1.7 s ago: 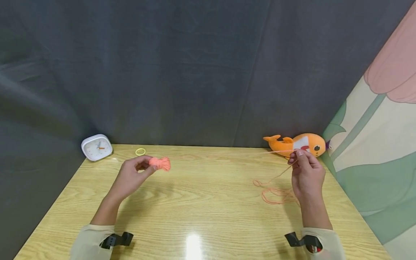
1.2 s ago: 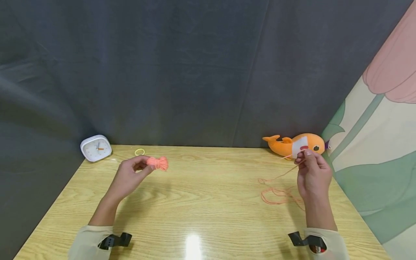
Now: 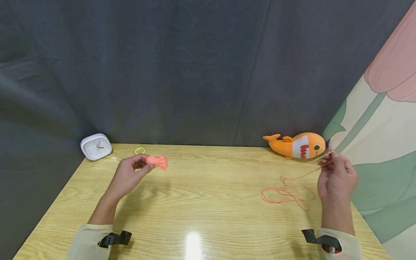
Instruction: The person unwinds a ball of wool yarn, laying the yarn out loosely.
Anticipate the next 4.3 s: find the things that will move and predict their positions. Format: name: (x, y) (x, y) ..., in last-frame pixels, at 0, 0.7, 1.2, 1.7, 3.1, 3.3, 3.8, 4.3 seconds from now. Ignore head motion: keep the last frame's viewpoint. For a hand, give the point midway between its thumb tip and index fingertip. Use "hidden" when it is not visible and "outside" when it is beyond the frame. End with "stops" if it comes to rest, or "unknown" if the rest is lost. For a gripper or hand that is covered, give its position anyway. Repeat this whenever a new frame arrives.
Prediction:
right hand: (336, 151) (324, 160) (314, 156) (262, 157) (184, 176) (179, 180) (186, 178) (211, 164)

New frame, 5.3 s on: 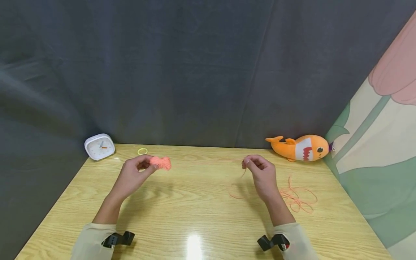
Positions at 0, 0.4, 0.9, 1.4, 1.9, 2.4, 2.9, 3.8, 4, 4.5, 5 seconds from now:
right hand: (248, 160) (256, 161) (267, 158) (279, 155) (294, 153) (308, 151) (323, 157) (352, 161) (359, 162) (363, 164) (328, 165)

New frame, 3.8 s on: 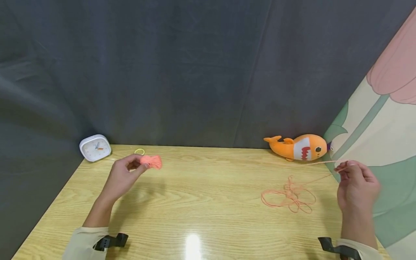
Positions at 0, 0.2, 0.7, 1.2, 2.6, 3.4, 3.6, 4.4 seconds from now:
right hand: (351, 161) (358, 162) (362, 164) (327, 165) (218, 165) (188, 174) (185, 177) (215, 168)

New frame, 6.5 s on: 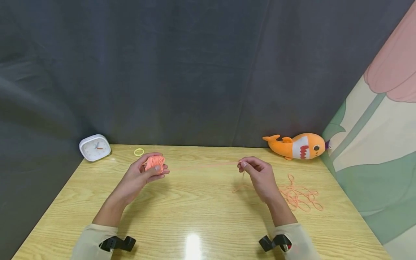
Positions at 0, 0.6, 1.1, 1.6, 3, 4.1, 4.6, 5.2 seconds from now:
coral ball of wool yarn: (155, 163) (154, 165) (151, 162) (152, 163) (143, 158) (140, 159) (139, 160) (135, 158)
left hand: (167, 161) (166, 162) (162, 160) (163, 160) (155, 156) (150, 155) (148, 156) (145, 155)
right hand: (244, 163) (267, 158) (282, 155) (298, 153) (324, 159) (347, 161) (357, 161) (362, 163)

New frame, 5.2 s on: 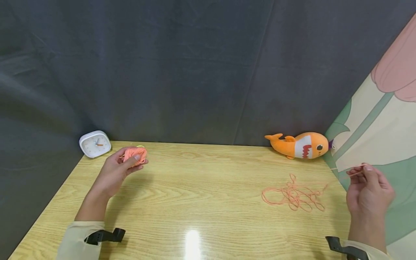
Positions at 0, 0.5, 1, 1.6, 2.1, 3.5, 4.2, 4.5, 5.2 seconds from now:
coral ball of wool yarn: (135, 155) (137, 155) (140, 156) (137, 154) (138, 154) (137, 154) (146, 154) (151, 154) (147, 154)
left hand: (145, 153) (147, 153) (151, 153) (148, 152) (150, 152) (148, 152) (157, 152) (162, 152) (158, 152)
right hand: (367, 164) (337, 163) (315, 156) (246, 155) (214, 160) (185, 175) (224, 165) (238, 164) (257, 159)

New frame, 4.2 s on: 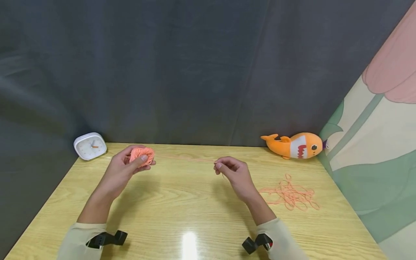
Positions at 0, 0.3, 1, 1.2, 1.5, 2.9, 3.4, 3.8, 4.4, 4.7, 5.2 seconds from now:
coral ball of wool yarn: (142, 155) (148, 156) (144, 155) (143, 155) (143, 155) (139, 154) (137, 153) (137, 153) (133, 152) stops
left hand: (154, 153) (158, 154) (155, 153) (154, 152) (154, 152) (150, 151) (148, 151) (148, 151) (144, 150) (143, 149) (141, 148)
right hand: (220, 165) (234, 164) (253, 160) (258, 158) (266, 156) (297, 150) (307, 148) (313, 148) (324, 149) (330, 150) (345, 152)

